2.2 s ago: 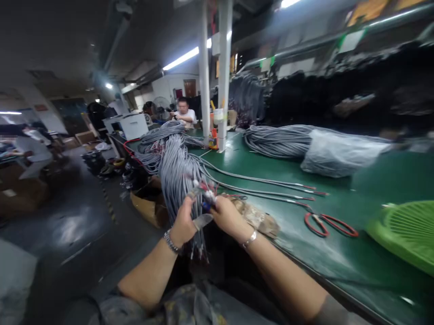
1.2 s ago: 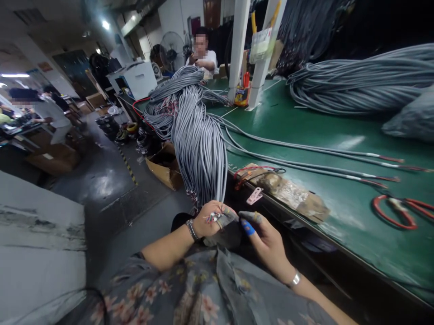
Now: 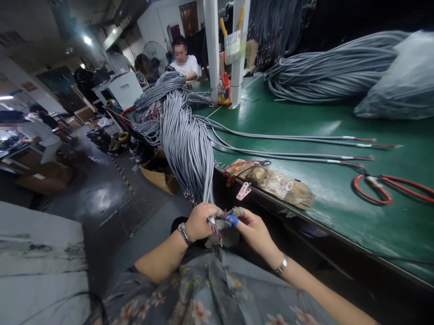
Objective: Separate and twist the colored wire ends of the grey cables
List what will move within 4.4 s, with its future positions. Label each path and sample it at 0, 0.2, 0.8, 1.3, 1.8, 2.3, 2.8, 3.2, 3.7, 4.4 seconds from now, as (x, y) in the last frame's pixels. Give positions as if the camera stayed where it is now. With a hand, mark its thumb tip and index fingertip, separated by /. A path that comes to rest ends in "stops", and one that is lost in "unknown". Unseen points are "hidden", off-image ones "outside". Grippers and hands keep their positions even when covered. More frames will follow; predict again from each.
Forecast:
bunch of grey cables with colored wire ends: (212, 211) (212, 212) (211, 206) (212, 202) (214, 200) stops
left hand: (231, 226)/(224, 222) (228, 226)/(221, 225) (225, 210)/(226, 219) (228, 202)/(227, 216) (228, 202)/(227, 213) (239, 204)/(236, 218) (237, 203)/(232, 219) stops
right hand: (226, 217)/(229, 219) (224, 216)/(229, 219) (229, 207)/(229, 212) (231, 209)/(233, 213) (242, 208)/(235, 212) (250, 188)/(237, 196) (245, 187)/(235, 188) (246, 186)/(235, 189) (248, 186)/(237, 190) (250, 184)/(238, 189)

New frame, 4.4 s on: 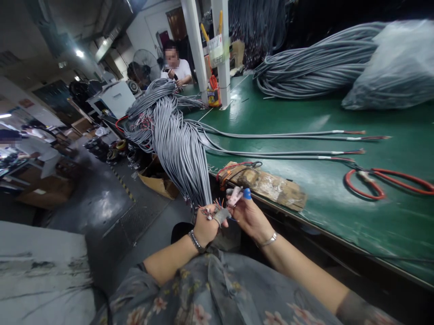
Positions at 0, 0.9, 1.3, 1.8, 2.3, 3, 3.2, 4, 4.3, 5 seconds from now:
left hand: (228, 208)/(225, 223) (228, 207)/(225, 216) (228, 208)/(223, 217) (223, 201)/(218, 206) (228, 199)/(229, 205) (225, 202)/(224, 208) (225, 205)/(223, 210) (234, 218)/(221, 226) (228, 213)/(223, 225) (231, 206)/(225, 220)
right hand: (242, 188)/(231, 193) (240, 192)/(235, 195) (244, 189)/(233, 195) (238, 192)/(232, 196) (243, 190)/(229, 197) (240, 188)/(232, 191) (246, 188)/(232, 193) (224, 213)/(225, 212) (227, 212)/(229, 216) (241, 191)/(228, 194)

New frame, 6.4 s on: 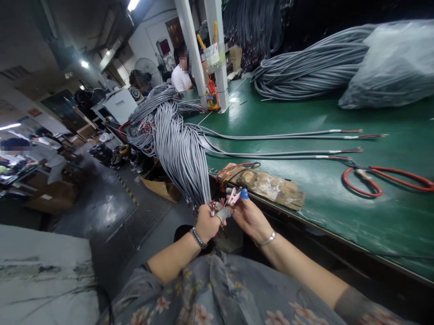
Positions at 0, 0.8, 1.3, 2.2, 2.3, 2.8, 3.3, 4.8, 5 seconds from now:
left hand: (231, 207)/(224, 222) (208, 212)/(219, 209) (218, 218)/(222, 215) (214, 224)/(219, 212) (211, 224)/(218, 211) (204, 220)/(208, 213) (215, 215)/(219, 207) (232, 226)/(226, 229) (229, 212)/(224, 223)
right hand: (236, 189)/(231, 192) (240, 213)/(235, 213) (209, 218)/(212, 219) (215, 223)/(210, 221) (214, 223)/(209, 219) (216, 215)/(213, 216) (214, 220)/(205, 218) (226, 219)/(231, 222) (227, 215)/(233, 220)

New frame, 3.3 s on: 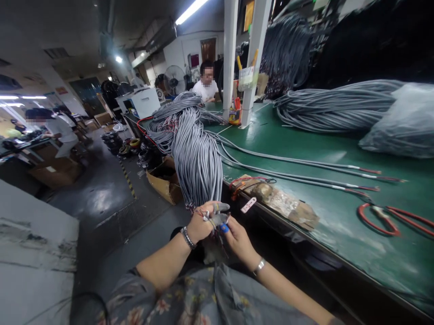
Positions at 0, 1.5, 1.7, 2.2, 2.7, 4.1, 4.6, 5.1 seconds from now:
bunch of grey cables with colored wire ends: (214, 206) (220, 213) (220, 209) (219, 212) (217, 212) (217, 215) (218, 214) (219, 210)
left hand: (228, 216)/(230, 211) (240, 232)/(231, 234) (241, 217)/(232, 227) (242, 225)/(232, 233) (236, 226)/(231, 231) (231, 230)/(226, 234) (237, 227)/(232, 234) (238, 218)/(230, 229)
right hand: (221, 223)/(212, 220) (237, 222)/(239, 227) (239, 219)/(241, 226) (237, 218)/(237, 223) (235, 219)/(236, 221) (233, 219)/(236, 224) (237, 217)/(234, 222) (238, 218)/(237, 225)

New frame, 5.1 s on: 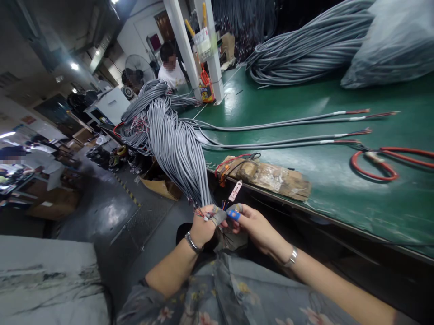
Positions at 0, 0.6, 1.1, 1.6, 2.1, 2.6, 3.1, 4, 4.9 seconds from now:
bunch of grey cables with colored wire ends: (207, 207) (208, 206) (208, 208) (209, 208) (210, 209) (212, 200) (213, 199) (212, 200) (211, 203)
left hand: (228, 210)/(224, 223) (227, 208)/(223, 219) (229, 212)/(225, 225) (230, 220)/(221, 230) (231, 226)/(223, 231) (230, 208)/(226, 215) (236, 209)/(231, 216) (232, 204)/(226, 215) (231, 206)/(229, 218)
right hand: (227, 212)/(230, 216) (229, 215)/(230, 220) (226, 210)/(230, 215) (230, 212)/(227, 210) (225, 210)/(230, 213) (238, 187)/(233, 198) (240, 182)/(229, 190) (239, 185)/(227, 191) (240, 186)/(230, 193)

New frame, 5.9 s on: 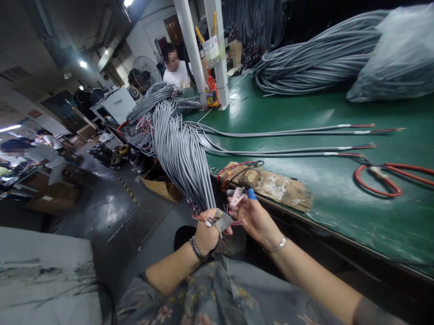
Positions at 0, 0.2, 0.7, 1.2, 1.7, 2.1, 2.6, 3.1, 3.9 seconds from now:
left hand: (233, 214)/(229, 226) (229, 210)/(227, 222) (230, 210)/(226, 221) (225, 208)/(223, 218) (230, 208)/(225, 217) (230, 215)/(224, 225) (231, 227)/(226, 235) (237, 226)/(231, 234) (227, 212)/(224, 223)
right hand: (246, 190)/(232, 195) (244, 193)/(235, 196) (245, 192)/(234, 193) (244, 191)/(234, 195) (243, 192)/(234, 195) (238, 206)/(230, 215) (231, 222)/(233, 225) (226, 218)/(229, 221) (225, 211)/(229, 216)

